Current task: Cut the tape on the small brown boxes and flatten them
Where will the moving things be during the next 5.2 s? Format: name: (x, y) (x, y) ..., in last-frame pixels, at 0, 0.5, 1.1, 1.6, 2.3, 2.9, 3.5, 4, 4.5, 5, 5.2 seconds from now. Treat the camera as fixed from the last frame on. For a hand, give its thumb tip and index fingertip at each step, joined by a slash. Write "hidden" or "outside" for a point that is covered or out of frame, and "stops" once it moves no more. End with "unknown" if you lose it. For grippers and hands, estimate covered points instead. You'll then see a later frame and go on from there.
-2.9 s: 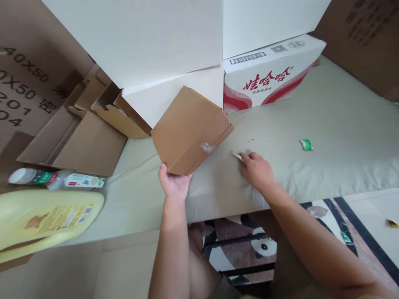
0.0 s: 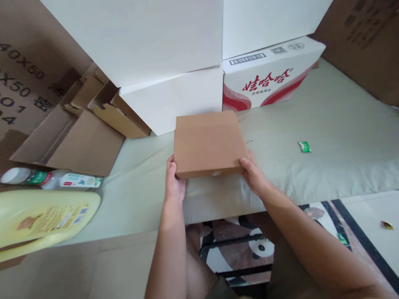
small brown cardboard box: (209, 145) (208, 144) (212, 140) (213, 140) (208, 148) (176, 139) (198, 137) (195, 134) (203, 133) (193, 132) (197, 135)
white utility knife: hidden hidden hidden hidden hidden (242, 163) (231, 172) (229, 173) (234, 168) (230, 168) (229, 167)
left hand: (173, 161)/(176, 157) (167, 163)/(174, 156) (171, 164)/(175, 155) (172, 164)/(176, 156) (176, 165)/(180, 161) (148, 164)/(166, 156) (167, 163)/(184, 156) (175, 165)/(187, 153) (182, 165)/(193, 151) (177, 166)/(191, 152) (178, 162)/(194, 149)

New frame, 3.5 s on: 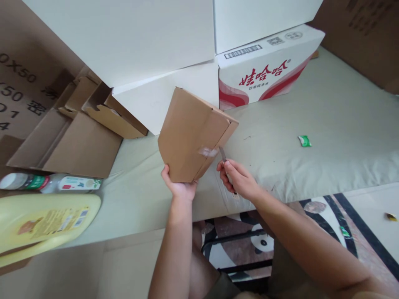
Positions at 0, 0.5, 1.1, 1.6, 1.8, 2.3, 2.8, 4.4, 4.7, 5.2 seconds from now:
small brown cardboard box: (195, 135) (191, 132) (199, 131) (189, 130) (192, 134) (198, 132) (199, 131) (188, 131) (178, 132) (209, 141)
white utility knife: (228, 170) (227, 171) (231, 166) (228, 165) (227, 165) (228, 157) (231, 155) (247, 146) (249, 146) (251, 144)
left hand: (164, 164)/(181, 155) (171, 165)/(184, 152) (179, 164)/(189, 150) (174, 166)/(187, 151) (174, 162)/(190, 148) (178, 161)/(194, 151) (179, 163)/(194, 151) (167, 166)/(171, 152) (155, 167)/(167, 152) (208, 184)/(174, 164)
right hand: (220, 161)/(218, 172) (218, 159)/(219, 170) (223, 155)/(224, 167) unknown

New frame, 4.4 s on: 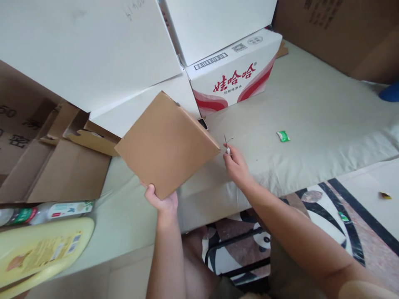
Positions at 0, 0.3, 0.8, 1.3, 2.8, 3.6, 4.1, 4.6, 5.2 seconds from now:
small brown cardboard box: (166, 145) (158, 148) (189, 151) (180, 151) (188, 155) (189, 155) (187, 153) (176, 149) (175, 146)
white utility knife: (228, 150) (230, 150) (228, 150) (232, 147) (245, 173) stops
left hand: (148, 183)/(153, 168) (137, 186)/(150, 168) (194, 194)/(156, 180) (174, 185)/(146, 170) (161, 181)/(169, 176) (159, 181)/(169, 174) (182, 186)/(171, 176) (167, 181)/(161, 176) (182, 181)/(165, 169)
right hand: (222, 156)/(222, 143) (227, 157)/(224, 142) (228, 153)/(225, 141) (234, 155)/(229, 140) (221, 157)/(218, 148) (217, 160)/(218, 149) (220, 161)/(216, 141) (223, 154)/(222, 154) (207, 174)/(204, 154)

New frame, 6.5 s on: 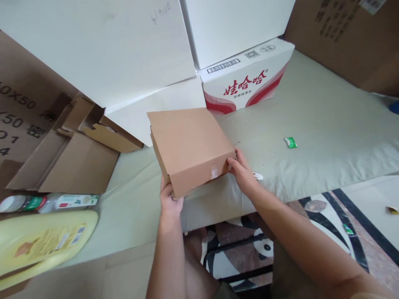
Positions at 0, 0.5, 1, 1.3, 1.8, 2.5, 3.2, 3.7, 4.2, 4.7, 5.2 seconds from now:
left hand: (175, 182)/(171, 173) (171, 181)/(171, 175) (171, 181)/(171, 173) (172, 180)/(170, 175) (172, 181)/(171, 177) (171, 182)/(169, 176) (171, 181)/(170, 176) (171, 180)/(171, 177) (170, 180)/(171, 177) (172, 181)/(171, 176) (166, 180)/(168, 175)

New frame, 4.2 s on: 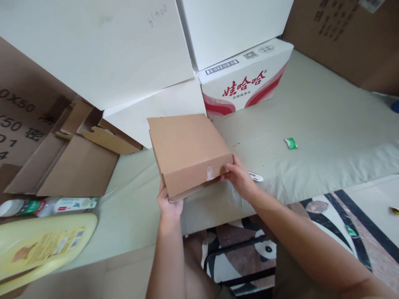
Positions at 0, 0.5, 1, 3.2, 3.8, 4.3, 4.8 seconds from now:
small brown cardboard box: (190, 154) (190, 154) (192, 154) (197, 154) (197, 154) (199, 154) (202, 159)
left hand: (169, 183)/(170, 180) (171, 184)/(170, 179) (165, 182)/(167, 178) (181, 176)/(173, 170) (181, 193)/(165, 169) (161, 188)/(161, 169) (167, 178)/(169, 177)
right hand: (225, 165)/(223, 155) (226, 162)/(225, 149) (232, 161)/(230, 152) (235, 162)/(228, 149) (232, 160)/(228, 147) unknown

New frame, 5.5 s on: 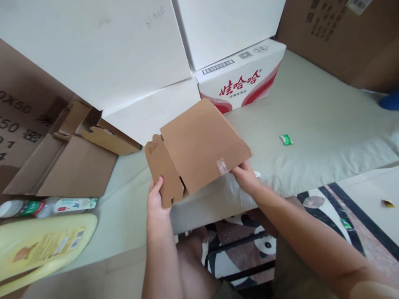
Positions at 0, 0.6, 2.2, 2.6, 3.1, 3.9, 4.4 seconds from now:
small brown cardboard box: (198, 152) (202, 155) (348, 126) (337, 34) hidden hidden hidden
left hand: (165, 176)/(163, 172) (175, 177)/(169, 173) (167, 173)/(174, 174) (175, 169)/(180, 173) (157, 180)/(163, 182) (120, 201)/(115, 219) (130, 194)/(123, 211)
right hand: (223, 164)/(225, 164) (228, 153)/(228, 153) (386, 159)/outside (342, 89)/(353, 88) (230, 157)/(236, 153) (110, 145)/(108, 144) (127, 137)/(119, 135)

